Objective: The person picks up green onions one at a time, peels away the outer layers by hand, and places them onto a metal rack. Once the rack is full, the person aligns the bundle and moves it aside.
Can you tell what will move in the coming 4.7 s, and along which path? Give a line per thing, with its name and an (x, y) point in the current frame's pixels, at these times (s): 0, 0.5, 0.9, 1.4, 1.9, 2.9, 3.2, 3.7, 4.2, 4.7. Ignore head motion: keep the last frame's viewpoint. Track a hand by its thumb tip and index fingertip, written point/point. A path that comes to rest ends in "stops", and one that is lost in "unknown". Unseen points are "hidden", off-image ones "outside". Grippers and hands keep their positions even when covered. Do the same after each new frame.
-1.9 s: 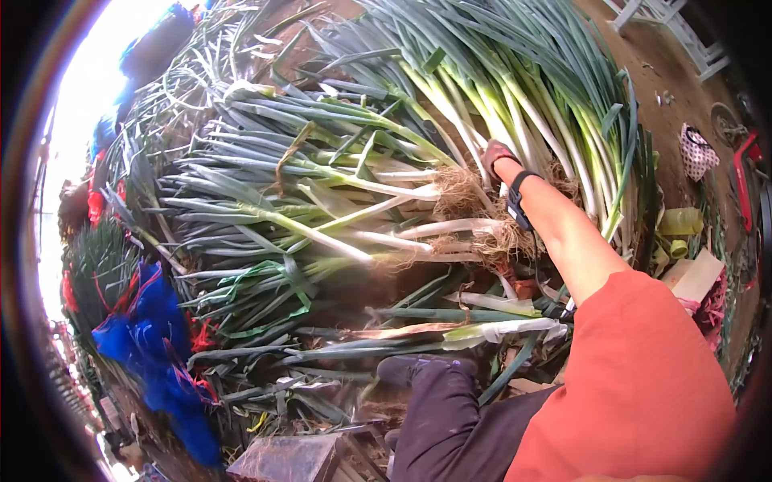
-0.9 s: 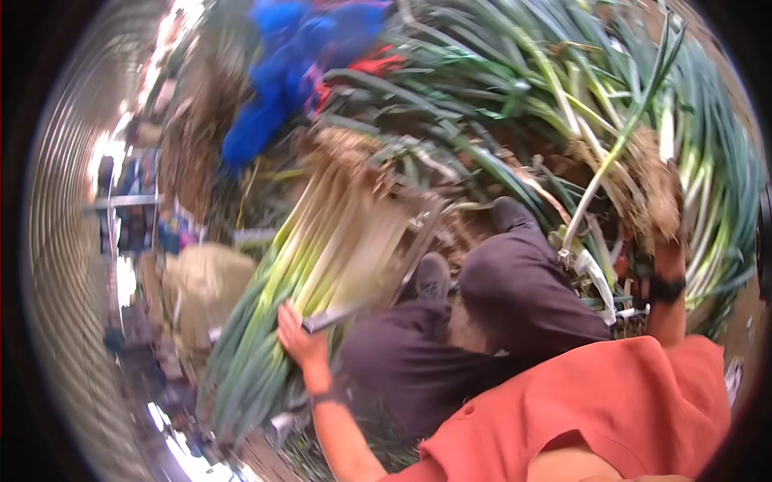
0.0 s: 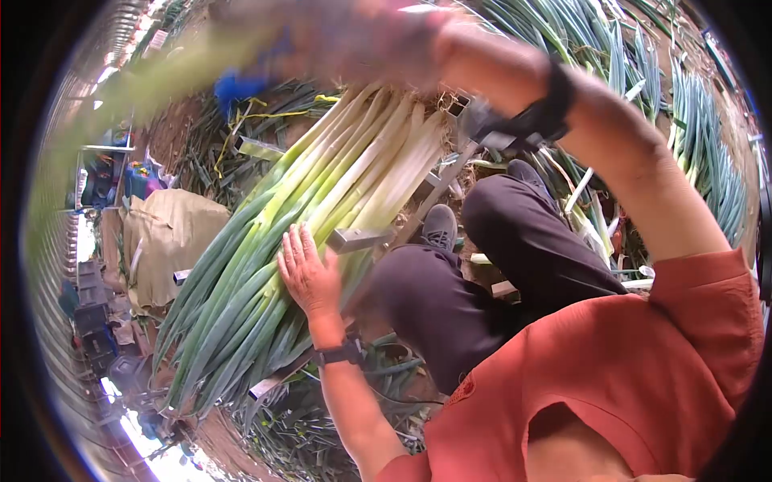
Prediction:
thick green onion with long roots: (217, 51) (347, 200) (338, 200) (342, 214) (324, 233) (327, 237) (334, 205) (339, 213) (344, 213) (347, 206)
left hand: (327, 253)/(301, 224) (337, 286)/(322, 259) (318, 283)/(298, 259) (330, 277)/(307, 262) (320, 300)/(290, 275) (273, 368)/(249, 358) (304, 233)/(288, 218) (327, 237)/(319, 223) stops
right hand: (283, 76)/(240, 61) (364, 201)/(344, 203) (370, 218)/(348, 212) (417, 148)/(404, 139) (420, 156)/(402, 135) (414, 145)/(409, 140) (416, 145)/(411, 140) (411, 149)/(393, 128) (396, 153)/(402, 138) (424, 86)/(430, 77)

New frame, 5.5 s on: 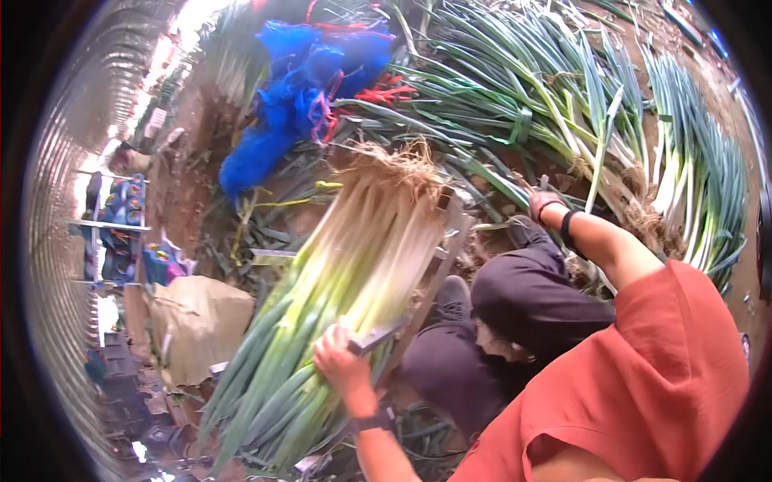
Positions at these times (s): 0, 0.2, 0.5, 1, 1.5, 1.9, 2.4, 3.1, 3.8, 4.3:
slender straight green onion: (601, 151) (601, 151) (601, 151) (601, 151) (601, 151) (601, 151) (604, 163) (598, 142) (322, 303) (320, 322)
left hand: (346, 344)/(334, 327) (354, 337)/(338, 323) (349, 332)/(339, 324) (348, 335)/(339, 322) (349, 332)/(338, 323) (349, 337)/(337, 326) (352, 337)/(339, 330) (346, 332)/(336, 318) (352, 334)/(340, 322) (310, 342)/(301, 335)
right hand: (525, 202)/(519, 186) (501, 171)/(501, 161) (431, 213)/(419, 202) (488, 166)/(496, 162) (437, 245)/(445, 248) (485, 245)/(484, 244) (587, 198)/(599, 202) (596, 140)/(591, 145) (356, 292)/(337, 294) (353, 288)/(348, 288)

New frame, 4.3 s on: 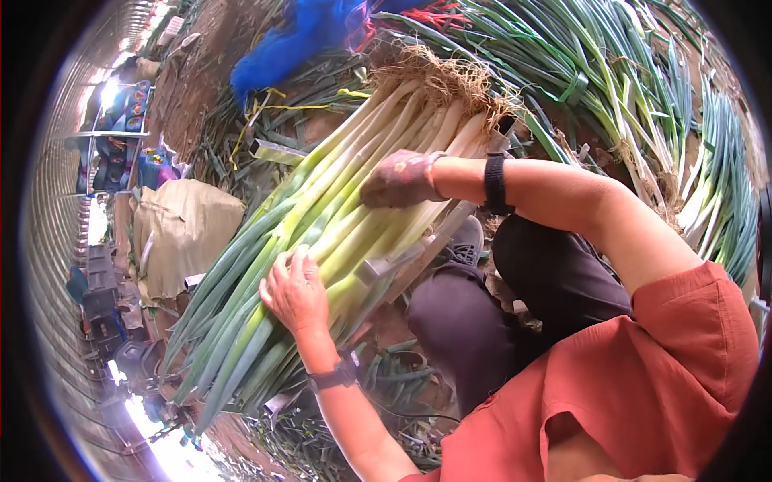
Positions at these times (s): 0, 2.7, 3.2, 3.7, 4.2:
thick leafy green onion: hidden outside (334, 216) (320, 235) (320, 228)
left hand: (307, 259)/(297, 250) (306, 274)/(295, 268) (305, 272)/(294, 269) (275, 278)/(280, 288) (298, 236)/(296, 248)
right hand: (374, 201)/(366, 201) (312, 3)/outside (367, 191)/(357, 186) (371, 197)/(360, 187) (377, 195)/(363, 189)

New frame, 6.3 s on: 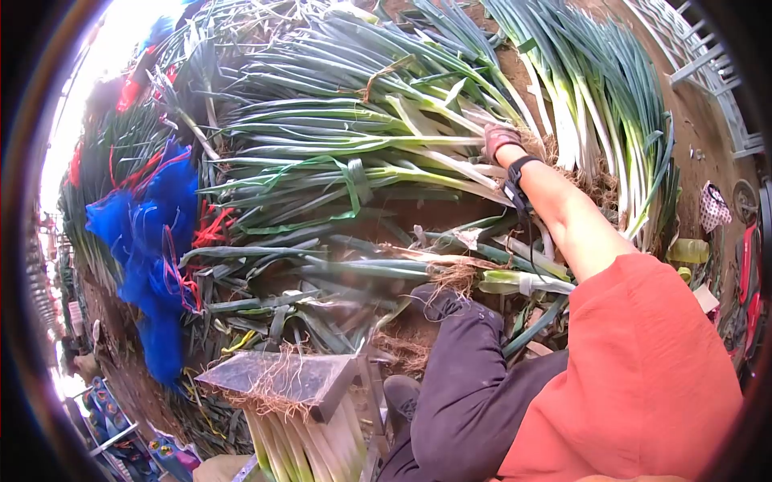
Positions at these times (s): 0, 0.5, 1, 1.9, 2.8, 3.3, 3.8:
pair of green onions: (428, 127) hidden hidden (445, 353) outside outside outside

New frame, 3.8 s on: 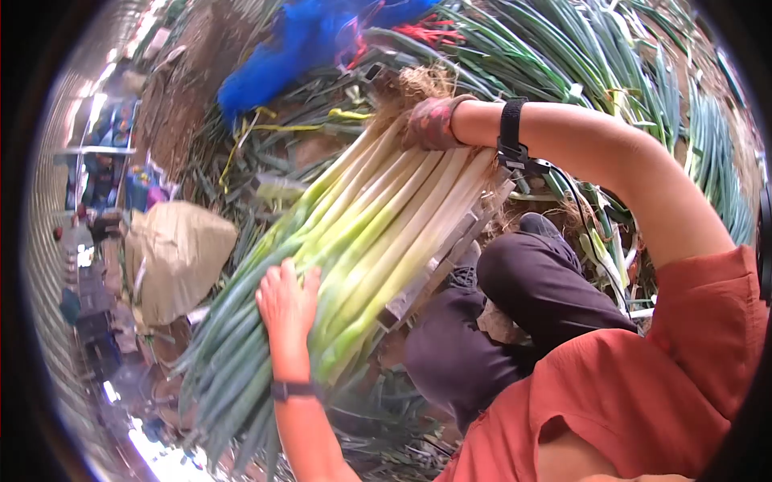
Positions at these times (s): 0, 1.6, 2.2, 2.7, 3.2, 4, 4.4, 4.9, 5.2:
curved green onion: hidden hidden (635, 123) (628, 127) (636, 136) (508, 148) (513, 84) (565, 132) (565, 132)
pair of long thin green onions: hidden hidden (623, 114) (621, 117) (638, 109) (623, 155) (604, 163) (602, 148) (602, 148)

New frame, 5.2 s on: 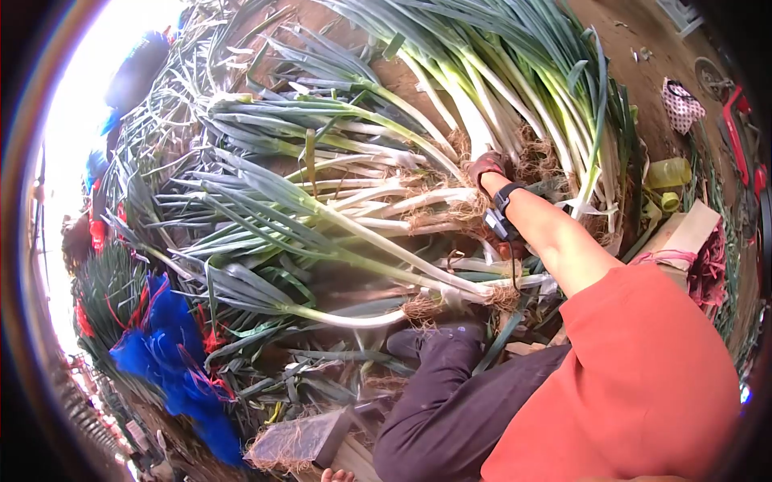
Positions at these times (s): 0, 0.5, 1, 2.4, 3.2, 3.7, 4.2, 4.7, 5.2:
green onion with long white stalk: (452, 96) (416, 104) (414, 120) (399, 170) stops
green onion with fanned leaves: hidden hidden hidden (465, 104) (338, 168) (347, 291) stops
long pale green onion: hidden hidden hidden (478, 89) (290, 216) (207, 479) (337, 343) (321, 316) (321, 316)
thick light-green onion: hidden hidden hidden (469, 95) (318, 221) (220, 443) (358, 346) (344, 351) (315, 403)
left hand: (334, 481)/(328, 471) (345, 466)/(340, 455) (353, 464)/(348, 453) (370, 445)/(368, 435) outside outside outside outside outside
right hand: (467, 162)/(484, 158) (483, 186)/(480, 190) (452, 188)/(459, 197) (470, 151)/(479, 152) (267, 360)/(259, 369) outside (454, 327)/(444, 312) (358, 331)/(347, 312) (368, 401)/(366, 385)

